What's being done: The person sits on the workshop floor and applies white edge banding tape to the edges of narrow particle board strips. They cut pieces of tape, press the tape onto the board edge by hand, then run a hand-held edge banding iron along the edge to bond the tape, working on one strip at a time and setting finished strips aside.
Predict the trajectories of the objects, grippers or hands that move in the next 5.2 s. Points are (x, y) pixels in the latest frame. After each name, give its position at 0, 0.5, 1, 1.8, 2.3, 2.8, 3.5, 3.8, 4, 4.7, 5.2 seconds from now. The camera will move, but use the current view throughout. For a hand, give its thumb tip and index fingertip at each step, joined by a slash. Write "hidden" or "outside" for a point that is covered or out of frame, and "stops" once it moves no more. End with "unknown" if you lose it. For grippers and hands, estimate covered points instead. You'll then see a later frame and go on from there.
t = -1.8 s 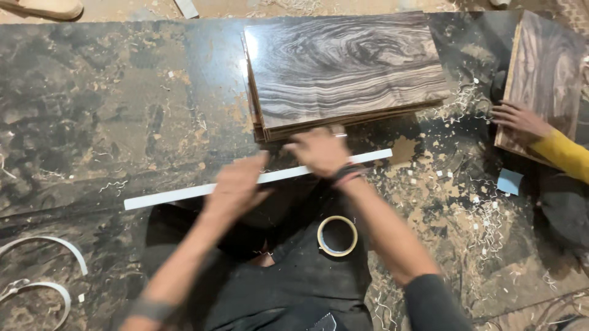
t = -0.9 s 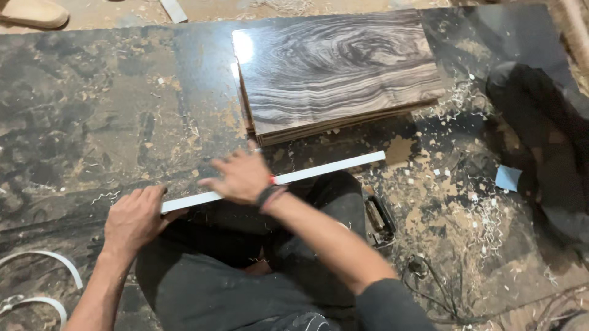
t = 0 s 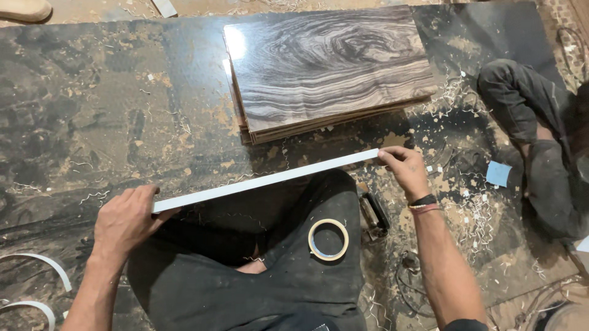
flat metal plane blade: hidden hidden hidden hidden hidden hidden hidden (395, 200) (327, 208) (308, 224) (238, 172)
left hand: (176, 210)/(154, 192) (177, 210)/(156, 192) (178, 210)/(158, 189) (180, 211)/(159, 193) (178, 211)/(156, 182) (235, 212)/(223, 184) (247, 207)/(236, 181) (312, 224)/(309, 192) (328, 219)/(335, 189) (304, 231)/(307, 228) (240, 176)/(269, 160)
right hand: (382, 154)/(379, 153) (384, 151)/(389, 153) (379, 150)/(384, 154) (328, 138)/(329, 115) (299, 166)/(285, 140) (354, 219)/(350, 217) (352, 255)/(356, 254) (390, 230)/(387, 227) (319, 234)/(316, 226) (309, 227)/(308, 221) (390, 148)/(374, 142)

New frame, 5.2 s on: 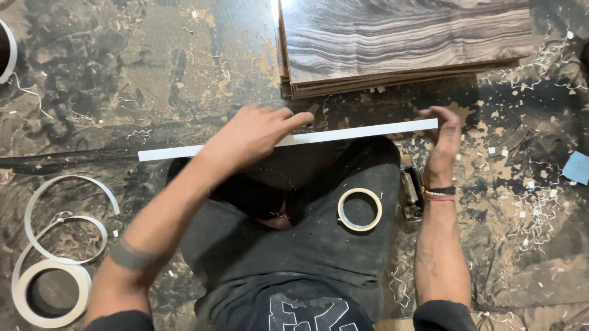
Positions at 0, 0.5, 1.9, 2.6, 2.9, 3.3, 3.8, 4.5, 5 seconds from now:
wood-grain board with white banded edge: (293, 141) (292, 147) (296, 140) (276, 148) (272, 148) (276, 151) (269, 148) (441, 105) (535, 103)
flat metal plane blade: (276, 124) (265, 118) (352, 139) (357, 119) (319, 118) (201, 120) (249, 114) (392, 133) (500, 144)
left hand: (278, 129)/(310, 116) (290, 135)/(301, 134) (336, 148)/(345, 137) (162, 153)/(166, 149) (164, 153)/(168, 149) (163, 158)/(168, 143) (176, 166)/(157, 148) (327, 150)/(320, 134) (283, 179)/(279, 156)
right hand: (455, 117)/(435, 109) (442, 126)/(418, 118) (357, 169)/(380, 136) (348, 133)/(329, 130) (309, 133)/(296, 132) (181, 142)/(173, 145) (256, 119)/(246, 106) (358, 139)/(350, 127) (498, 155)/(501, 133)

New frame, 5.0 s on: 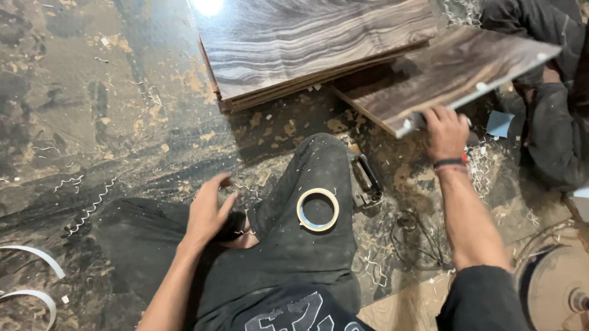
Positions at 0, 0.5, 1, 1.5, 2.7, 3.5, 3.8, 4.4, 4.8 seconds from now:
wood-grain board with white banded edge: (446, 78) (428, 91) stops
wood-grain particle board panel: (318, 35) (318, 35) (318, 35) (318, 35) (312, 28) (284, 55) (285, 58) (277, 68) (273, 135)
flat metal plane blade: (428, 120) (371, 159) (325, 167) (331, 169) stops
white edge banding strip with roll: (29, 276) (29, 276) (29, 276) (5, 265) (80, 259) (75, 263) (88, 275) (141, 281) (137, 304)
left hand: (237, 197)/(228, 174) (177, 205)/(170, 191) (72, 226)/(45, 222) (99, 218)/(78, 201) (183, 213)/(178, 211) (186, 214)/(181, 209) (196, 225)/(194, 228) (253, 136)/(252, 143) (244, 164)/(242, 164)
right hand: (429, 129)/(427, 109) (362, 159)/(371, 138) (323, 179)/(325, 143) (311, 124)/(315, 89) (327, 49)/(294, 28) (293, 93)/(287, 26) (273, 64)/outside (276, 53)/(280, 8) (273, 140)/(271, 120)

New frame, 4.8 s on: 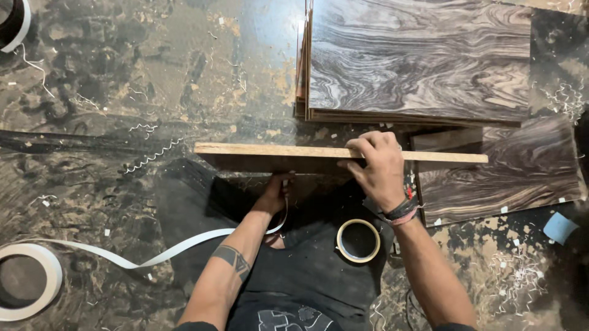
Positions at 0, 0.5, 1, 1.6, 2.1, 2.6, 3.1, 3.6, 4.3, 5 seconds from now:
wood-grain particle board panel: (341, 156) (378, 68) (280, 144) (305, 155) (309, 160) (309, 160) (309, 160) (294, 156) (300, 151) (299, 138)
small roll of masking tape: (358, 241) (358, 241) (358, 241) (358, 241) (358, 241) (357, 231) (395, 204) (410, 169) (410, 169) (405, 160)
white edge banding strip with roll: (161, 258) (119, 266) (149, 178) (128, 202) (143, 191) (154, 214) stops
left hand: (298, 170)/(295, 169) (229, 115)/(214, 92) (314, 148)/(315, 137) (221, 132)/(217, 112) (292, 259)/(284, 244) (336, 237)/(340, 222) (394, 199)/(394, 187) (409, 150)/(403, 141) (390, 162)/(414, 149) (414, 146)/(405, 138)
right hand: (343, 162)/(351, 144) (407, 141)/(425, 120) (405, 166)/(439, 145) (359, 166)/(361, 151) (404, 197)/(414, 186) (360, 251)/(364, 243) (395, 210)/(397, 207) (416, 168)/(408, 186) (418, 162)/(406, 177) (411, 152)/(400, 163)

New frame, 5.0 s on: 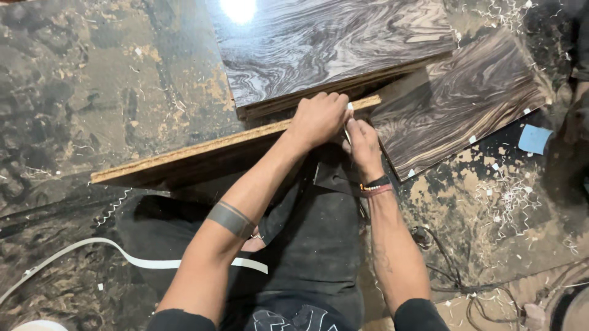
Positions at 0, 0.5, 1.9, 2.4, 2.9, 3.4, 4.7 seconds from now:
wood-grain particle board panel: (244, 141) (243, 144) (274, 151) (280, 149) (288, 150) (290, 155) (296, 143)
small roll of masking tape: (350, 127) (353, 145) (318, 171) (283, 191) (263, 188) (243, 202) (208, 202)
left hand: (350, 112)/(339, 107) (354, 119)/(341, 113) (269, 163)/(256, 155) (247, 170)/(250, 160) (240, 175)/(244, 168) (237, 182)/(233, 176) (195, 176)/(199, 168)
right hand: (352, 118)/(347, 131) (352, 122)/(347, 130) (324, 184)/(314, 169) (281, 205)/(277, 188) (262, 206)/(258, 185) (246, 201)/(243, 200) (206, 179)/(200, 203)

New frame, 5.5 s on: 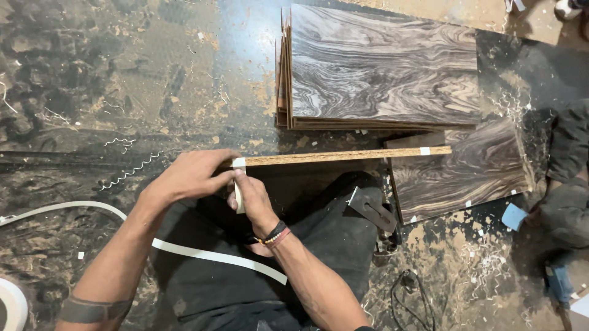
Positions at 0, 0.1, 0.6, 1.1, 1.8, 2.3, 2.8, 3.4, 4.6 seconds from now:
wood-grain particle board panel: (322, 157) (322, 156) (323, 160) (329, 161) (326, 168) (327, 167) (288, 165) (289, 165) (285, 159)
small roll of masking tape: (239, 188) (240, 189) (238, 195) (273, 198) (346, 266) (351, 267) stops
white edge banding strip with roll: (120, 214) (120, 214) (120, 214) (120, 214) (120, 214) (136, 232) (171, 234) (201, 188) (232, 152)
left hand: (235, 174)/(236, 158) (239, 168)/(236, 157) (244, 174)/(231, 166) (246, 177)/(234, 165) (313, 181)/(318, 158) (258, 281)/(268, 253) (271, 193)/(270, 186) (310, 180)/(320, 156) (184, 158)/(184, 130)
right hand: (240, 172)/(231, 190) (241, 171)/(230, 190) (247, 176)/(234, 191) (269, 199)/(260, 201) (336, 292)/(338, 276) (340, 188)/(351, 154) (296, 175)/(301, 159) (332, 177)/(332, 158) (401, 169)/(401, 157)

